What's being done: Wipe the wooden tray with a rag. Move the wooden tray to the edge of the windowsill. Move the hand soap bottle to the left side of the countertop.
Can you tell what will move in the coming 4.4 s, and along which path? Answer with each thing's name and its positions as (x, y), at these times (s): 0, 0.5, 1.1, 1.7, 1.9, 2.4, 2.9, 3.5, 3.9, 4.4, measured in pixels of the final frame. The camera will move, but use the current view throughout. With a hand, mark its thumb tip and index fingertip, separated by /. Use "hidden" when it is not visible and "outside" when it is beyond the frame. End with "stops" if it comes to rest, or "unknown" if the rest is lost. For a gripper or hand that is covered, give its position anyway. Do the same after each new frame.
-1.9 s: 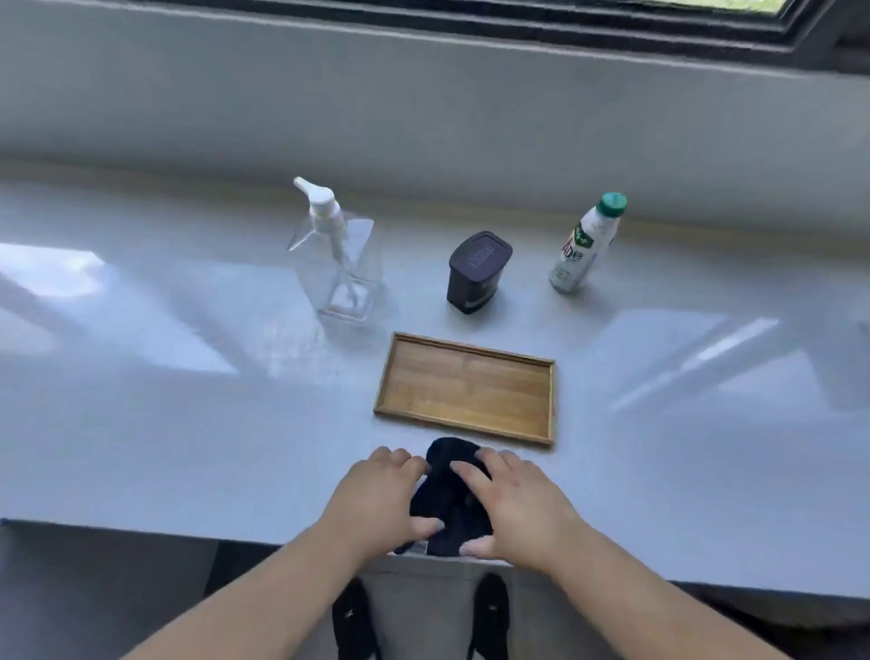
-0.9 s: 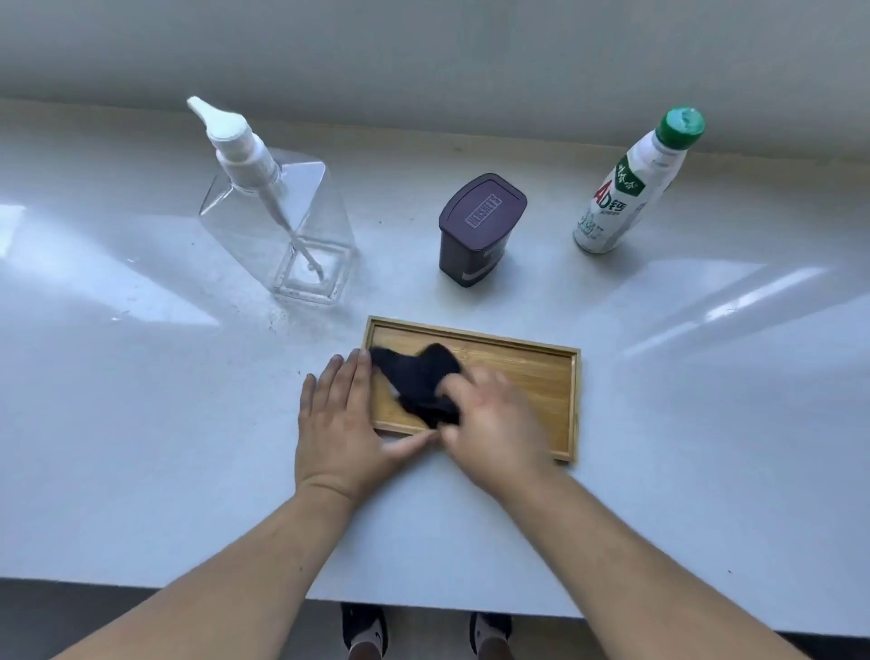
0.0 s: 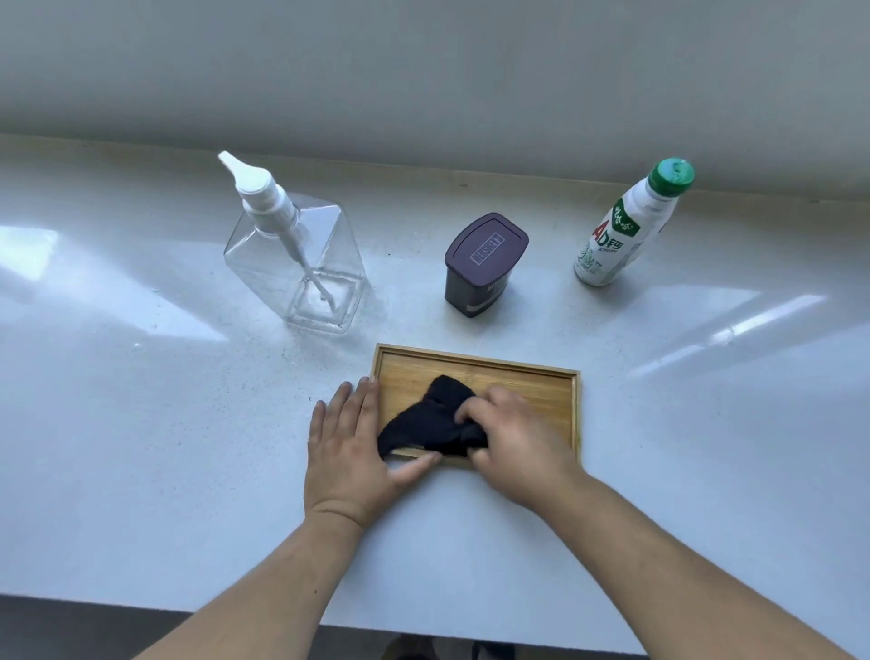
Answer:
dark navy rag: (436, 422) (449, 550) (465, 520) stops
wooden tray: (476, 410) (476, 410) (495, 412) (716, 360) (771, 334) (787, 249) (777, 234) stops
left hand: (435, 454)/(370, 386) (397, 412)/(370, 381) (424, 399)/(415, 392) (719, 338)/(685, 334) (794, 302)/(755, 299) (806, 213)/(775, 219) (809, 227)/(771, 207) (630, 331)/(609, 317) (214, 393)/(107, 326) (319, 281)/(201, 209)
right hand: (477, 449)/(461, 418) (468, 596)/(457, 544) (648, 378)/(614, 394) outside outside outside outside (784, 332)/(769, 305) (469, 362)/(472, 324) (368, 288)/(375, 272)

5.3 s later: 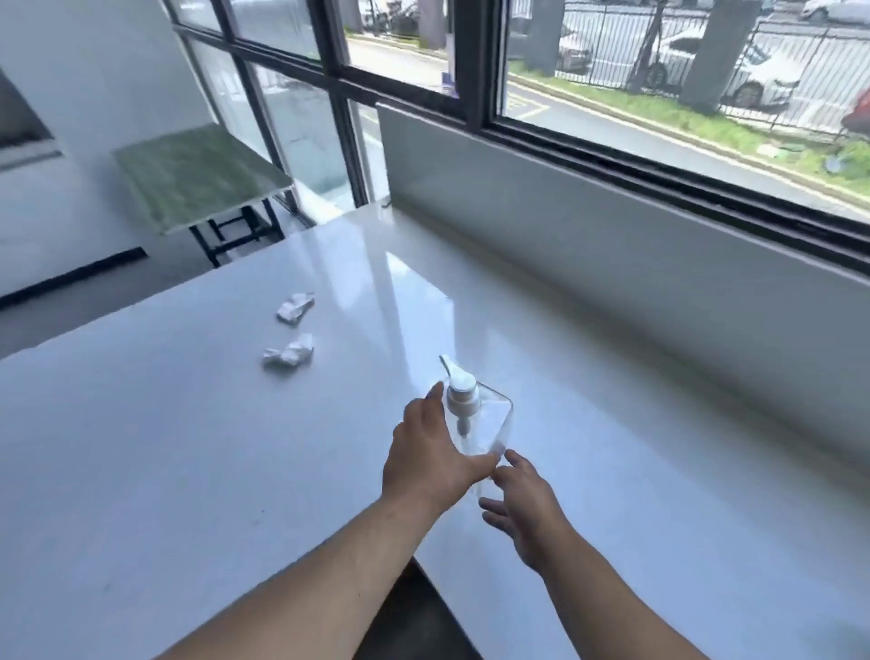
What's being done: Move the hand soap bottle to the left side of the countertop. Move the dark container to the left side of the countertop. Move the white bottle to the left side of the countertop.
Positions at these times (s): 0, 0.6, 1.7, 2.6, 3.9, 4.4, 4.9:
clear pump soap bottle: (474, 425) (73, 486) hidden hidden (31, 525) stops
dark purple-lidded container: outside outside outside outside (231, 445) (208, 471) (195, 469)
left hand: (501, 456)/(447, 383) (37, 504)/outside (382, 423)/(370, 366) outside (201, 457)/(180, 421) (172, 477)/(146, 442) (432, 388)/(426, 338)
right hand: (495, 476)/(503, 450) (79, 520)/(106, 495) (467, 430)/(508, 380) outside (206, 473)/(209, 457) (190, 488)/(219, 467) (489, 420)/(531, 388)

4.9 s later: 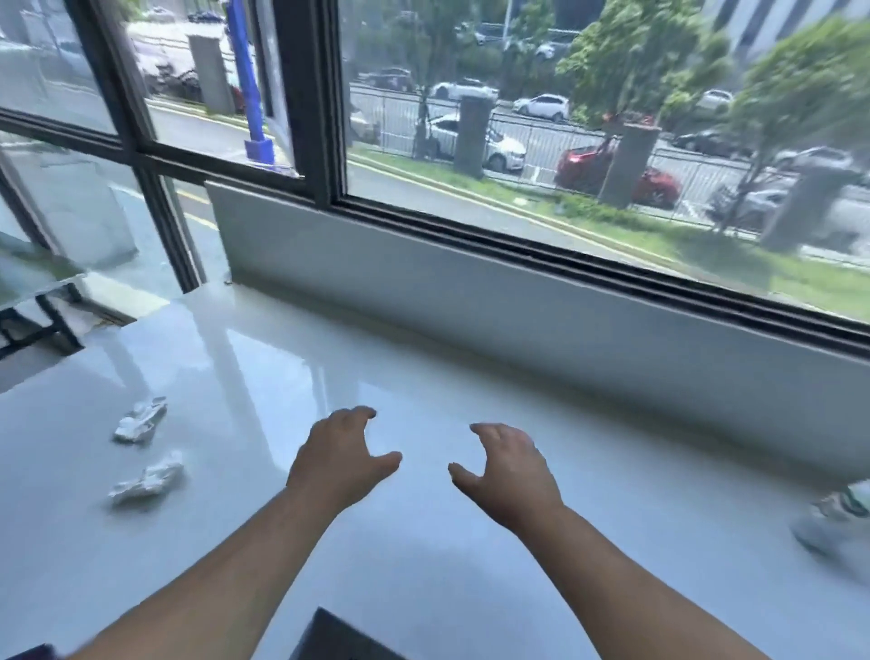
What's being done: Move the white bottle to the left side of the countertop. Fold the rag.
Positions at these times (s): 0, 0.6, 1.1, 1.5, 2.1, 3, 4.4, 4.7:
white bottle with green cap: (836, 517) (836, 517) (838, 523) (800, 511) (560, 467) (184, 609) hidden hidden
left hand: (396, 451)/(372, 406) (848, 518)/(813, 462) outside/(858, 479) outside/(863, 493) (612, 471)/(594, 454) (166, 632)/(141, 623) outside outside/(865, 635)
right hand: (453, 463)/(473, 425) outside outside (836, 523)/(833, 515) (584, 498)/(575, 481) outside/(164, 649) outside outside

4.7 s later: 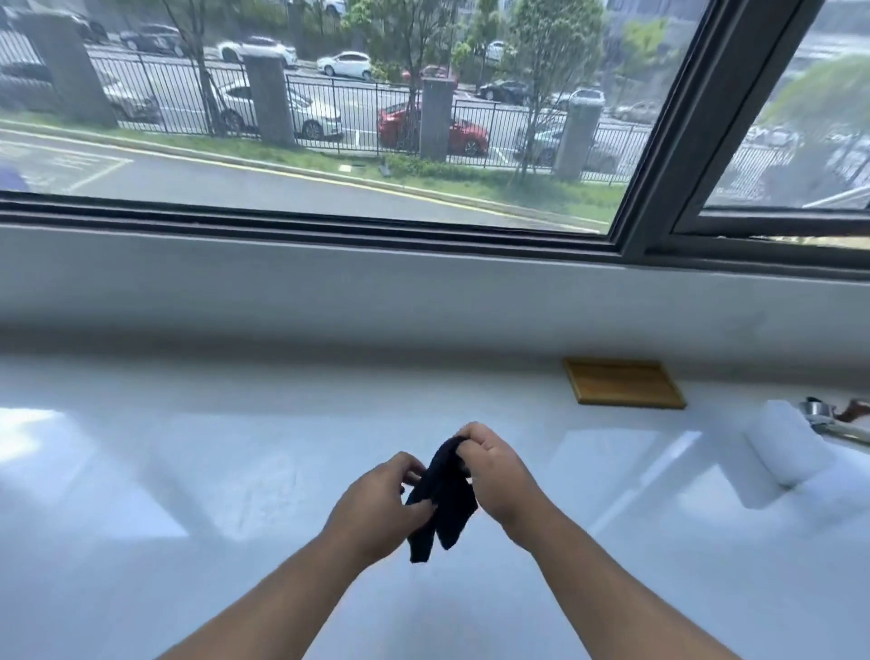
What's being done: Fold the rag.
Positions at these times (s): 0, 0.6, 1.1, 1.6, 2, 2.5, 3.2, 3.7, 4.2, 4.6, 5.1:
dark navy rag: (443, 497) (471, 337) (474, 353) (479, 291) (480, 332) (451, 365) (471, 364) (474, 383) (478, 336) (472, 388) (470, 471)
left hand: (434, 506)/(427, 483) (438, 295)/(448, 315) (428, 309)/(436, 318) (439, 203)/(442, 222) (428, 342)/(428, 313) (407, 354)/(402, 329) (391, 329)/(389, 333) (473, 323)/(457, 333) (451, 336)/(447, 317) (461, 375)/(462, 365) (460, 472)/(449, 457)
right hand: (464, 456)/(451, 462) (501, 299)/(499, 316) (551, 344)/(548, 342) (578, 207)/(530, 228) (524, 350)/(504, 330) (518, 340)/(508, 310) (561, 344)/(540, 344) (484, 340)/(480, 345) (497, 313)/(474, 307) (494, 387)/(482, 362) (471, 470)/(475, 455)

